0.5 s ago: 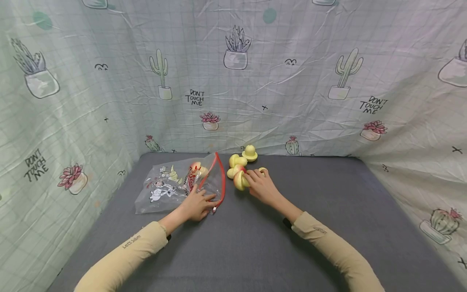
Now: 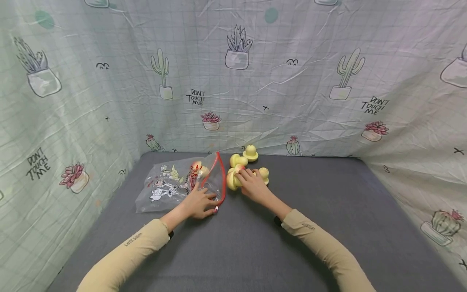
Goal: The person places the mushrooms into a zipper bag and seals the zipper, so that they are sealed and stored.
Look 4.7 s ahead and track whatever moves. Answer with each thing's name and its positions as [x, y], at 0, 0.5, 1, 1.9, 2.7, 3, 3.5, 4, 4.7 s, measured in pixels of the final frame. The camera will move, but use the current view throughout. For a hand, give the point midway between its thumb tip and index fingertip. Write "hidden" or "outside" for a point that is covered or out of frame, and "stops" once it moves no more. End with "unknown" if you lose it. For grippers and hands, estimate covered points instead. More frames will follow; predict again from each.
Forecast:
yellow toy mushroom with reddish cap: [234, 181] [229, 179] [225, 179] [220, 180] [214, 177] stops
right hand: [238, 181] [232, 180] [227, 178] [222, 179] [216, 178] [216, 179] [219, 183] [220, 185] [216, 183]

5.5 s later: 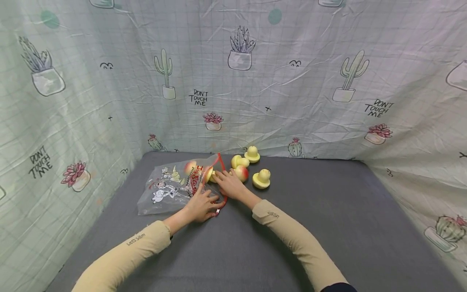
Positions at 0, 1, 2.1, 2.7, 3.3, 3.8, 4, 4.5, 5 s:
yellow toy mushroom with reddish cap: [209, 174] [206, 174] [204, 173] [201, 172] stops
yellow toy mushroom with reddish cap: [193, 169] [188, 170] [185, 170] stops
right hand: [213, 183] [211, 184] [212, 186] [211, 186] [211, 186] [215, 187] [218, 186] [227, 183] [243, 184]

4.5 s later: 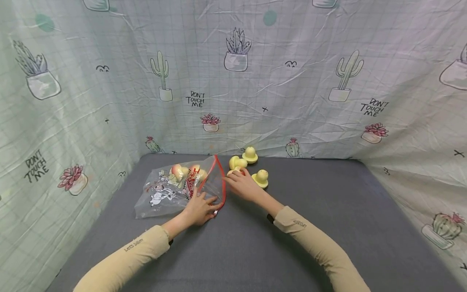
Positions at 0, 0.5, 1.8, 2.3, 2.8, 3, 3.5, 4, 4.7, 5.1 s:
yellow toy mushroom with reddish cap: [260, 179] [260, 179] [257, 181] [257, 181] [258, 181] [259, 182] [259, 183] [258, 182] [251, 181] [244, 179]
right hand: [225, 184] [241, 184] [256, 178] [256, 178] [259, 179] [259, 180] [262, 181] [262, 183] [255, 182] [248, 181]

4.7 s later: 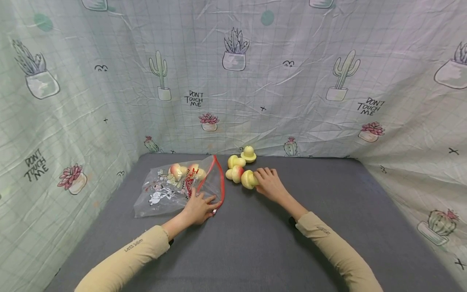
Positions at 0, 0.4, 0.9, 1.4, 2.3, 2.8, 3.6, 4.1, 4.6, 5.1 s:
yellow toy mushroom with reddish cap: [250, 179] [242, 178] [236, 179] [229, 182] [218, 181] [214, 183] [216, 183] [211, 181] stops
right hand: [254, 181] [247, 180] [240, 180] [233, 183] [222, 182] [217, 182] [220, 184] [216, 184] [215, 184] [215, 190]

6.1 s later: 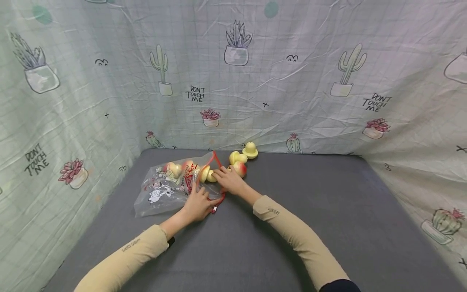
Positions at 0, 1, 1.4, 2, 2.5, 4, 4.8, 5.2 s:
yellow toy mushroom with reddish cap: [207, 174] [203, 174] [198, 176] stops
left hand: [215, 205] [209, 203] stops
right hand: [214, 184] [213, 185] [209, 185] [208, 183] [205, 187] [220, 176] [229, 168] [228, 170]

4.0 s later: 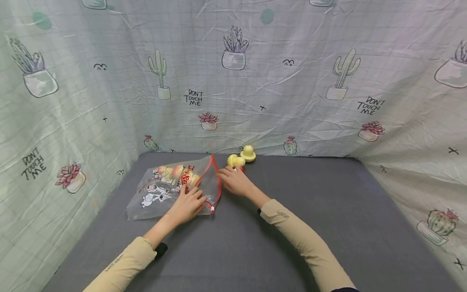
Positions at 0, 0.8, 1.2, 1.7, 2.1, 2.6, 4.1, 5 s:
yellow toy mushroom with reddish cap: [239, 170] [233, 174] [232, 174] [232, 174] [235, 177] [235, 178] [235, 182] [230, 183]
left hand: [203, 205] [204, 205] [204, 204] [204, 205] [205, 205] [205, 206] [208, 214] [210, 214]
right hand: [218, 179] [227, 170] [226, 173] [227, 175] [231, 179] [232, 179] [231, 183] [228, 185]

